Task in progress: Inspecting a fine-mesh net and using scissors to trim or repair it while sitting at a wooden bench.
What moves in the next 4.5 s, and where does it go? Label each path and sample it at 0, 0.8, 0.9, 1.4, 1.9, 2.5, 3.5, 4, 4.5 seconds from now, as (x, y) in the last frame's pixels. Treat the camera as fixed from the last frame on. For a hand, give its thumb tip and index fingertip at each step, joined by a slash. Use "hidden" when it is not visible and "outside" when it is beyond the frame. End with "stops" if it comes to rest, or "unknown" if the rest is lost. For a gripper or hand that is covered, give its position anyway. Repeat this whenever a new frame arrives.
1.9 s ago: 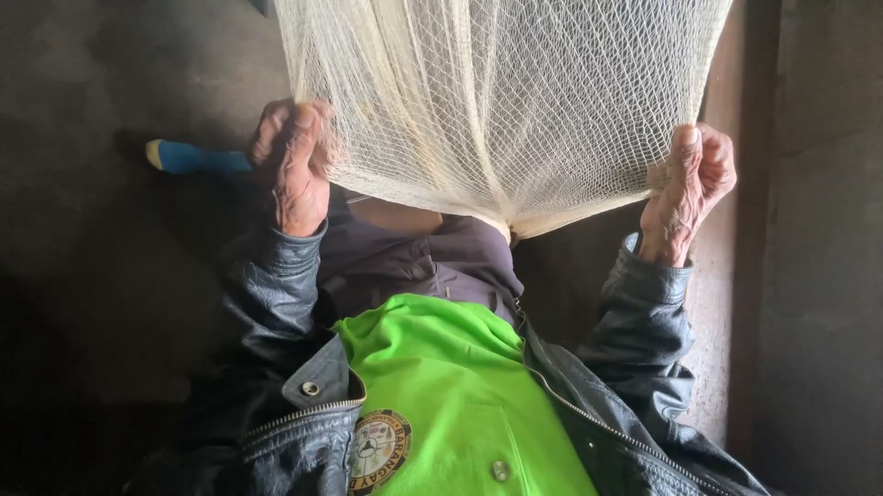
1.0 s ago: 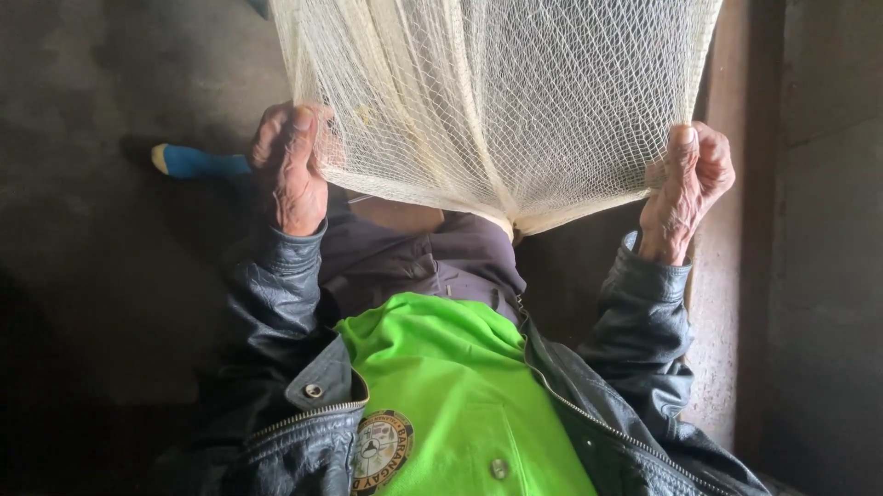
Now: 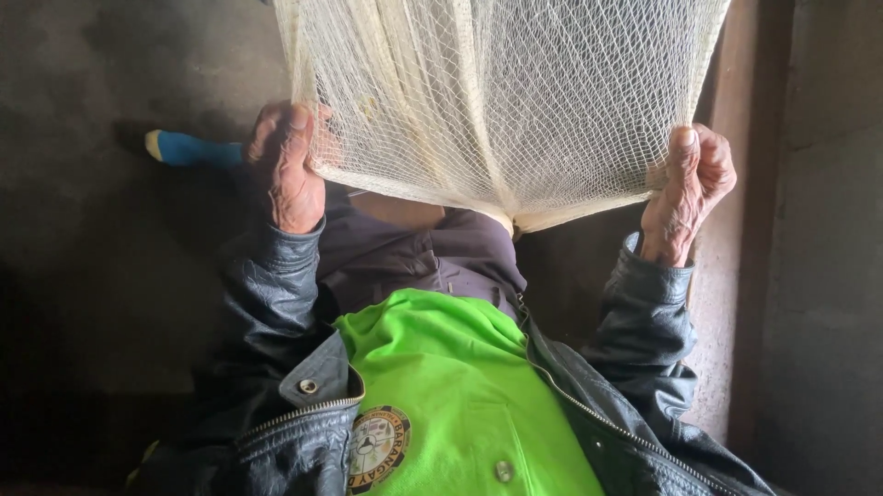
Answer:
cream fine-mesh net: (497, 107) (513, 113) (516, 114) (524, 111) (503, 101) (506, 116) (474, 103) (424, 112) (413, 126)
left hand: (302, 114)/(312, 122) (319, 120)/(341, 125) (322, 118)/(342, 124) (341, 118)/(350, 120) (325, 109)/(332, 114) (308, 115)/(319, 123) (472, 194)/(460, 135) (396, 156)/(391, 162) (372, 175)/(362, 167)
right hand: (688, 136)/(678, 141) (701, 143)/(689, 152) (707, 143)/(695, 147) (712, 143)/(701, 146) (663, 159)/(659, 160) (681, 161)/(673, 157) (509, 204)/(510, 202) (494, 132)/(493, 124) (464, 117)/(463, 110)

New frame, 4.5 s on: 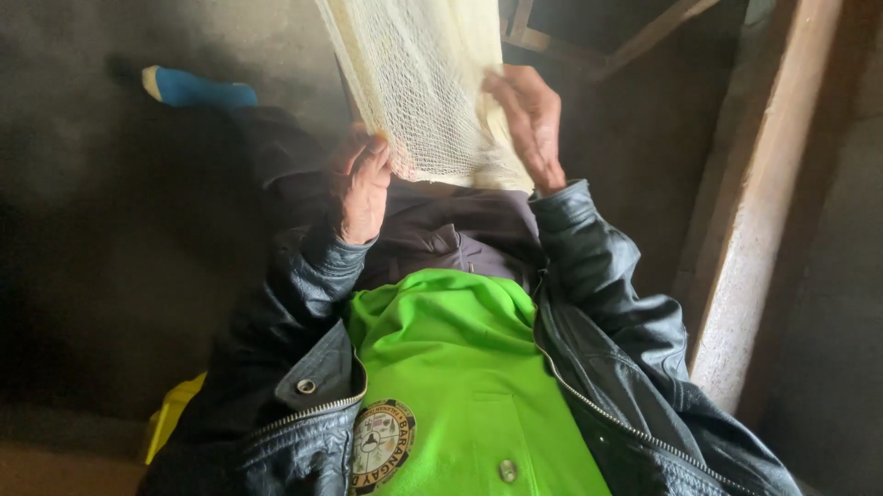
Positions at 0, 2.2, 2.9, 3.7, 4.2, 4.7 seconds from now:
cream fine-mesh net: (428, 91) (635, 67) outside outside outside outside
left hand: (381, 148)/(370, 139) (365, 62)/(366, 64) (345, 91)/(350, 91) (357, 112)/(369, 119) (311, 79)/(321, 72) (312, 63)/(327, 62)

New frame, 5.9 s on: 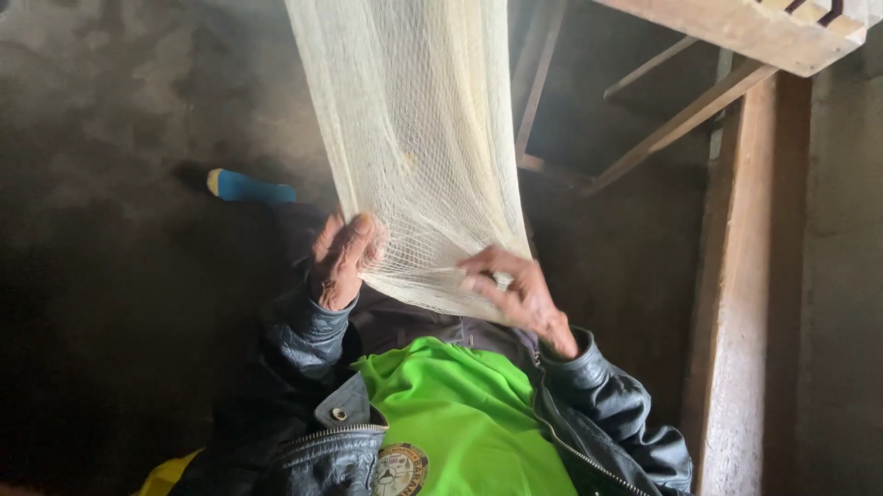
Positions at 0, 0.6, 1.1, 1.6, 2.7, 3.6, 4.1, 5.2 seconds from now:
cream fine-mesh net: (421, 158) (401, 114) (401, 89) (398, 70) (374, 69) (379, 63) (383, 79) (393, 78)
left hand: (369, 226)/(375, 218) (354, 215)/(354, 201) (349, 200)/(347, 185) (344, 206)/(344, 202) (313, 210)/(310, 182) (319, 232)/(322, 233) (318, 233)/(323, 218) (325, 223)/(333, 222)
right hand: (462, 281)/(459, 270) (490, 186)/(496, 186) (495, 233)/(498, 233) (492, 256)/(519, 252) (505, 264)/(529, 252) (512, 263)/(520, 259) (514, 265)/(524, 256) (515, 267)/(516, 265)

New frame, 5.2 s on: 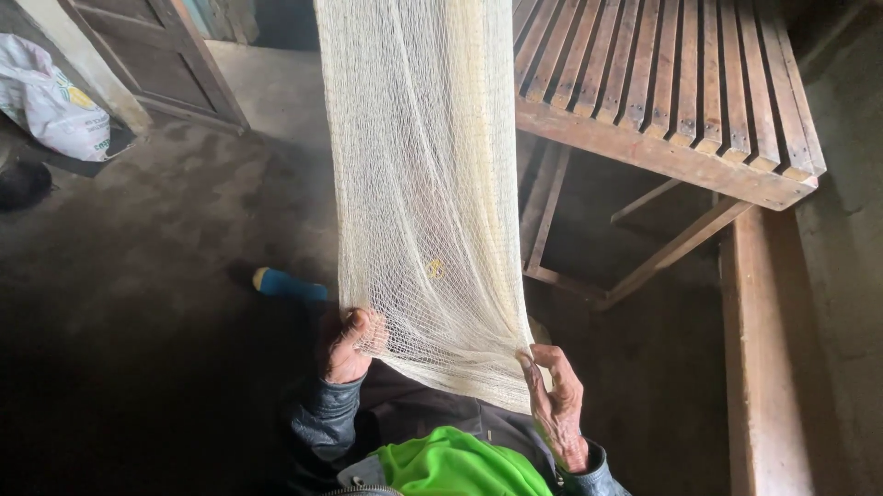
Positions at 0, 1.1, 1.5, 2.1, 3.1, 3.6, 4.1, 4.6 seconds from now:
cream fine-mesh net: (428, 207) (431, 226) (433, 209) (406, 207) (468, 176) (517, 151) (463, 175) (408, 170)
left hand: (360, 316)/(366, 316) (362, 287)/(359, 270) (403, 304)/(406, 314) (365, 330)/(375, 332) (385, 249)/(380, 238) (526, 195)/(537, 192) (397, 224)/(409, 232) (403, 274)/(401, 296)
right hand: (525, 363)/(525, 361) (447, 393)/(438, 384) (437, 387)/(428, 379) (483, 220)/(481, 208) (576, 287)/(565, 301) (559, 307)/(550, 313) (578, 291)/(577, 296) (487, 176)/(469, 160)

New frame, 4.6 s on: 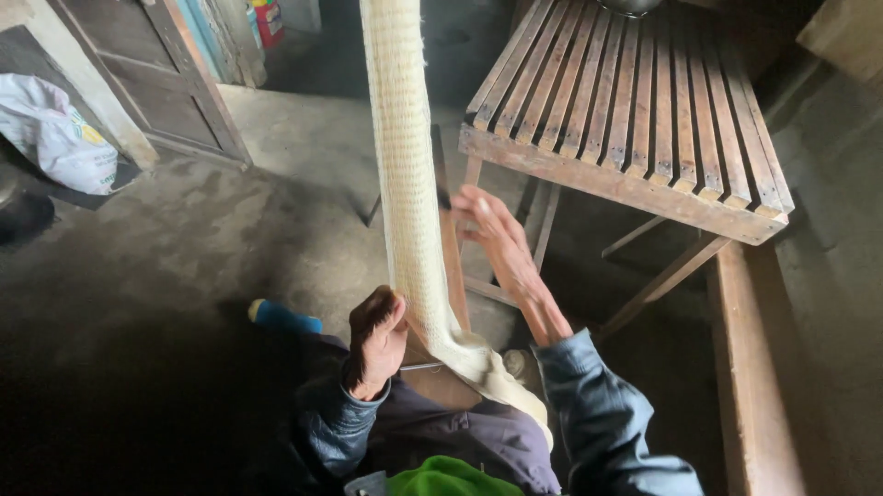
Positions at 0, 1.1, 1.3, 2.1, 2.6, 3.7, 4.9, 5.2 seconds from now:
cream fine-mesh net: (408, 200) (496, 193) (500, 191) (496, 183) (520, 181) (413, 203) (428, 224) (437, 219)
left hand: (402, 297)/(400, 319) (371, 283)/(380, 298) (365, 278)/(373, 292) (379, 270)/(387, 286) (367, 268)/(375, 284) (389, 281)/(394, 267) (410, 296)/(431, 281) (420, 295)/(438, 291)
right hand: (481, 205)/(464, 191) (637, 166)/(634, 173) (690, 156)/(676, 137) (661, 157)/(623, 150) (644, 183)/(629, 188) (421, 143)/(419, 151) (486, 132)/(489, 93) (443, 99)/(431, 93)

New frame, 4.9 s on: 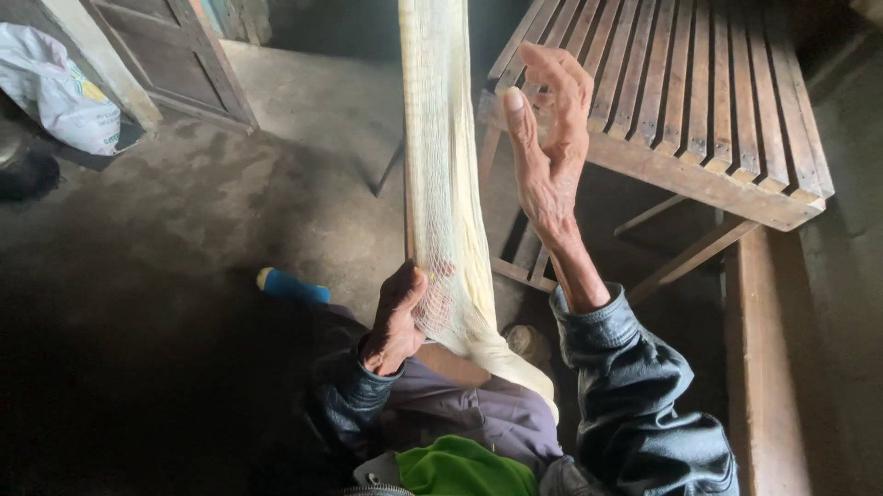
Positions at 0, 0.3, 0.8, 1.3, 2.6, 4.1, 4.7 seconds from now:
cream fine-mesh net: (441, 200) (454, 197) (448, 199) (447, 199) (527, 181) (518, 236) (514, 238)
left hand: (420, 274)/(442, 259) (431, 274)/(450, 271) (430, 270)/(447, 266) (425, 265)/(444, 256) (429, 316)/(429, 307) (424, 353)/(425, 351) (450, 297)/(452, 295)
right hand: (516, 103)/(521, 58) (472, 62)/(458, 56) (455, 65)/(443, 64) (463, 73)/(458, 78) (584, 95)/(599, 55) (583, 173)/(598, 156) (723, 330)/(741, 320)

